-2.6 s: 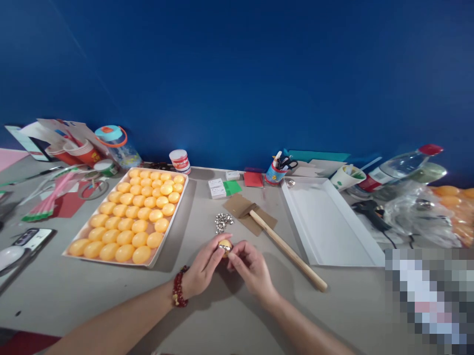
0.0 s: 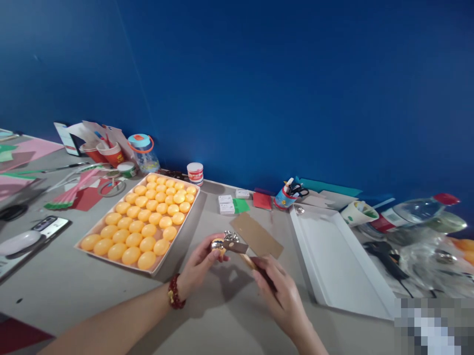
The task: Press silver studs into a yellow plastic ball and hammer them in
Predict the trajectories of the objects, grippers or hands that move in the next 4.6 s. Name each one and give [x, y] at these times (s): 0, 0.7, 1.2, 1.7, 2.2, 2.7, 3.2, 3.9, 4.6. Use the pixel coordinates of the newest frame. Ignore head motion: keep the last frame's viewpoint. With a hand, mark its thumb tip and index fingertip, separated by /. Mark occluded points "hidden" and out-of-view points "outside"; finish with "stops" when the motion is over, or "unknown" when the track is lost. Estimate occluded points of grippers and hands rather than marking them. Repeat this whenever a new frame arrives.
yellow plastic ball with silver studs: [218, 248] [221, 250] [223, 258] [223, 259] [230, 265] [231, 270] [232, 272] stops
hammer with wooden handle: [268, 284] [277, 272] [286, 276] stops
left hand: [219, 250]/[224, 237] [220, 254]/[227, 241] [224, 263]/[231, 251] [224, 264]/[231, 254] [232, 275]/[238, 251] [228, 268]/[237, 261] [227, 272]/[239, 263] [232, 276]/[239, 264] [230, 271]/[238, 267]
right hand: [256, 271]/[247, 264] [266, 256]/[263, 249] [271, 253]/[269, 248] [265, 252]/[265, 242] [235, 277]/[234, 258] [236, 278]/[232, 260] [235, 278]/[231, 262] [238, 280]/[232, 262] [233, 283]/[234, 263]

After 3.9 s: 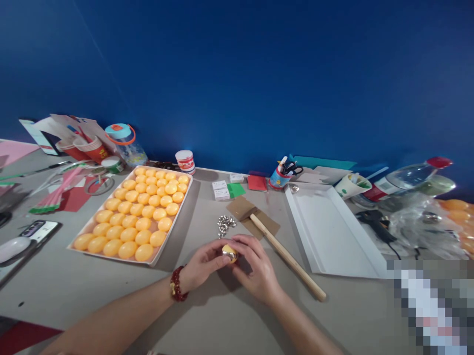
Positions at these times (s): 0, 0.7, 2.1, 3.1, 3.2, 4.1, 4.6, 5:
left hand: [229, 258]/[236, 246] [227, 253]/[236, 249] [229, 262]/[228, 242] [231, 267]/[236, 247] [231, 268]/[238, 248] [229, 270]/[240, 253] [229, 265]/[237, 249] [228, 262]/[236, 247]
right hand: [236, 261]/[229, 245] [231, 264]/[230, 246] [231, 261]/[231, 245] [233, 265]/[230, 252] [236, 265]/[230, 251] [231, 266]/[228, 256] [233, 259]/[231, 249] [233, 258]/[231, 247]

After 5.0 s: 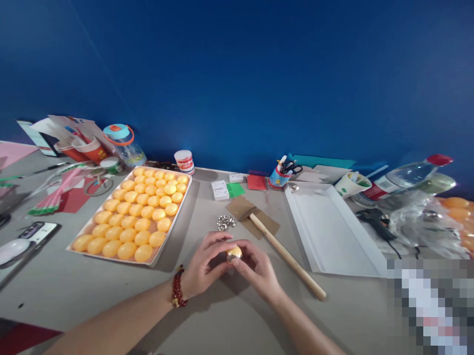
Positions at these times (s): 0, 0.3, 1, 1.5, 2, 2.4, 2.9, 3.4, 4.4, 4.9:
yellow plastic ball with silver studs: [234, 254] [234, 255] [223, 243] [224, 247] stops
small silver stud: hidden hidden hidden hidden hidden hidden [241, 242] [237, 249] [233, 252] [232, 252]
left hand: [228, 262]/[236, 247] [229, 263]/[236, 246] [222, 247]/[223, 236] [224, 250]/[224, 240] [227, 251]/[226, 241] [229, 255]/[228, 242] [229, 255]/[228, 241] [229, 254]/[230, 241] [229, 253]/[233, 238] [229, 254]/[232, 237]
right hand: [233, 258]/[230, 247] [229, 266]/[233, 249] [245, 245]/[238, 240] [238, 245]/[229, 230] [246, 239]/[237, 231] [246, 239]/[241, 242] [242, 242]/[244, 242] [242, 246]/[241, 246] [235, 252]/[238, 257] [235, 250]/[237, 256]

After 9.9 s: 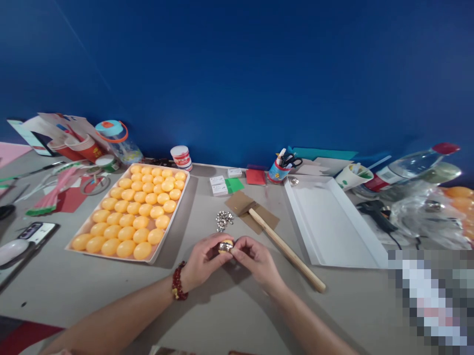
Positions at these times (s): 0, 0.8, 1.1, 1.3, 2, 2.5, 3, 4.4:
yellow plastic ball with silver studs: [226, 247] [224, 246] [220, 244] [220, 242] [213, 232] [213, 233] [213, 232] [220, 244]
hammer with wooden handle: [282, 247] [282, 247] [283, 245] [286, 244] [263, 255] [263, 254] [264, 254] [283, 249]
left hand: [231, 254]/[233, 242] [226, 254]/[231, 238] [223, 250]/[227, 238] [223, 250]/[227, 236] [214, 233]/[218, 223] [216, 235]/[220, 223] [216, 235]/[220, 221] [221, 249]/[229, 236]
right hand: [233, 248]/[237, 255] [252, 230]/[254, 237] [269, 230]/[263, 220] [271, 227]/[266, 213] [251, 247]/[243, 236] [250, 245]/[243, 234] [250, 247]/[242, 235] [242, 246]/[237, 235]

